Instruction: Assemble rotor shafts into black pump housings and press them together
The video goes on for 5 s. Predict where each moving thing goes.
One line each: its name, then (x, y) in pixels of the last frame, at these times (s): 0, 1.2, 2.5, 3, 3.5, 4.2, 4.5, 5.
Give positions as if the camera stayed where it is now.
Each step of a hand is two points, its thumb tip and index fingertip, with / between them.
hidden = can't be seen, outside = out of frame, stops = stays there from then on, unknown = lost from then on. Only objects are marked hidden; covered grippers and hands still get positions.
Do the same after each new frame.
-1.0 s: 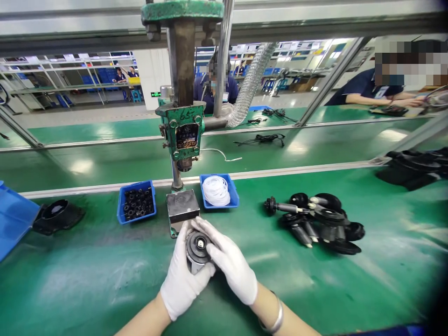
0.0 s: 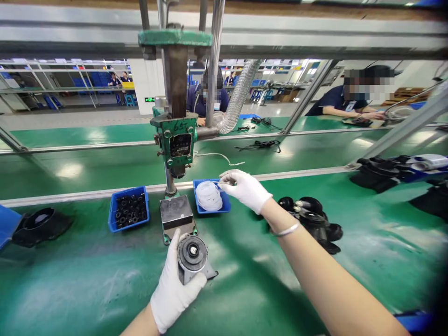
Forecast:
black pump housing with rotor fitted: (193, 259) (194, 259) (196, 256) hidden hidden (193, 269) (193, 267) (189, 270)
black ribbed pump cover: hidden hidden hidden hidden outside (226, 272) (225, 270) (199, 254)
thin white sealing ring: (225, 183) (195, 252) (195, 251) hidden hidden (191, 262) (192, 261) hidden
left hand: (197, 271)/(177, 233) (176, 264)/(184, 265) (201, 270)/(181, 228) unknown
right hand: (220, 188)/(218, 188) (199, 282)/(204, 273) unknown

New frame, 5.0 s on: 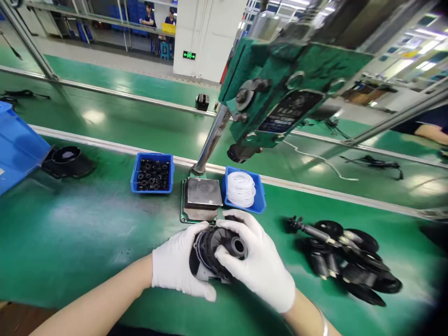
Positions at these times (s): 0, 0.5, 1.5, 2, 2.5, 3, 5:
black pump housing with rotor fitted: (206, 258) (201, 259) (205, 263) (212, 212) (215, 192) (214, 190) (235, 311)
black ribbed pump cover: (225, 250) (217, 249) (218, 249) (216, 193) (219, 176) (220, 174) (244, 292)
left hand: (212, 302)/(209, 224) (212, 297)/(213, 226) (206, 276)/(218, 233) (215, 226)/(215, 178) (221, 200)/(216, 159) (222, 201)/(214, 160) (231, 266)/(224, 230)
right hand: (223, 246)/(221, 227) (210, 248)/(211, 224) (210, 247)/(213, 212) unknown

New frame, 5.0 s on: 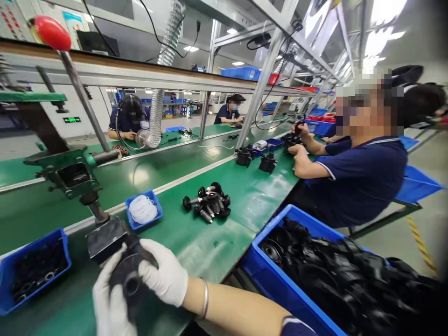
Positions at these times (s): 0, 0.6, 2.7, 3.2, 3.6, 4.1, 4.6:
black pump housing with rotor fitted: (127, 297) (149, 272) hidden hidden hidden hidden hidden
rotor shaft with black impeller: (193, 203) (193, 203) (193, 203) (185, 192) (144, 248) (123, 259) (130, 268)
black ribbed pump cover: (131, 278) (154, 248) hidden hidden hidden hidden hidden
left hand: (125, 270)/(120, 250) (165, 287)/(141, 248) unknown
right hand: (129, 273)/(129, 248) (141, 253)/(149, 224) (208, 194)/(210, 192) (175, 193)/(178, 196) (136, 264)/(135, 250) (126, 260)/(115, 241) (126, 260)/(118, 244)

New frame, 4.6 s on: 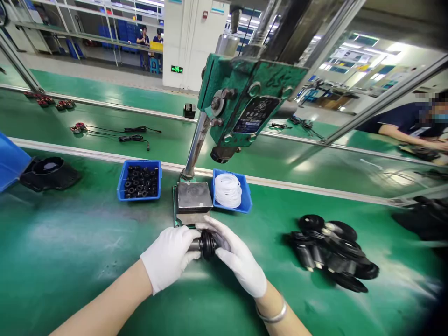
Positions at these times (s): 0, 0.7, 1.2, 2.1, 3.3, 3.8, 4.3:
rotor shaft with black impeller: (202, 245) (200, 239) (200, 247) (199, 255) hidden (208, 230) (204, 230)
left hand: (196, 253)/(199, 240) (196, 249)/(200, 235) (198, 253)/(201, 248) (194, 260)/(195, 253) unknown
right hand: (217, 248)/(206, 218) (217, 233)/(205, 220) (214, 261)/(209, 242) (209, 271)/(209, 263) (207, 251)/(211, 242) (230, 249)/(237, 238) (225, 246)/(228, 234)

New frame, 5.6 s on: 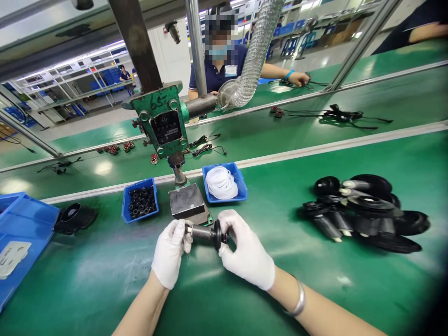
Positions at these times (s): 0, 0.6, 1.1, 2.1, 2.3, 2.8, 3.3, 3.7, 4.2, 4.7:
black pump housing: (74, 218) (74, 218) (74, 218) (81, 232) (108, 269) (153, 300) (151, 309) (174, 311) (173, 312) (192, 276)
rotor shaft with black impeller: (208, 234) (207, 234) (208, 233) (211, 234) (204, 234) (214, 241) (203, 287) (208, 303) (205, 303) (198, 260)
left hand: (184, 219)/(191, 225) (186, 224)/(189, 218) (194, 243)/(183, 210) (98, 230)/(87, 221) (122, 261)/(113, 261) (162, 272)/(163, 262) (133, 278)/(148, 264) (164, 296)/(172, 277) (162, 284)/(171, 272) (182, 255)/(188, 235)
right hand: (224, 245)/(225, 236) (223, 248)/(222, 240) (220, 242)/(225, 235) (215, 234)/(219, 225) (212, 240)/(220, 229) (227, 245)/(232, 231) (219, 301)/(227, 286) (212, 321)/(210, 304) (212, 325)/(201, 307) (197, 279)/(189, 252)

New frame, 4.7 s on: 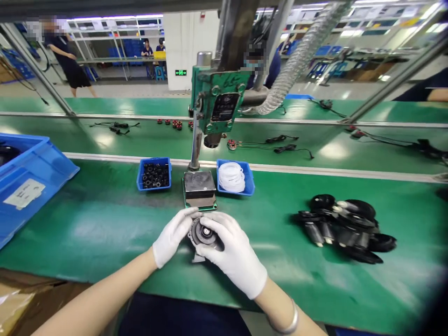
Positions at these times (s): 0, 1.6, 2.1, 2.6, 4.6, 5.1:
black pump housing: (204, 239) hidden hidden (218, 239) (236, 255) (230, 242)
rotor shaft with black impeller: (206, 231) hidden hidden (218, 225) hidden (238, 241)
left hand: (196, 223)/(199, 211) (180, 243)/(172, 206) (168, 237)/(171, 210) (170, 236)/(173, 215) (239, 275)/(244, 248) (238, 259)/(229, 217)

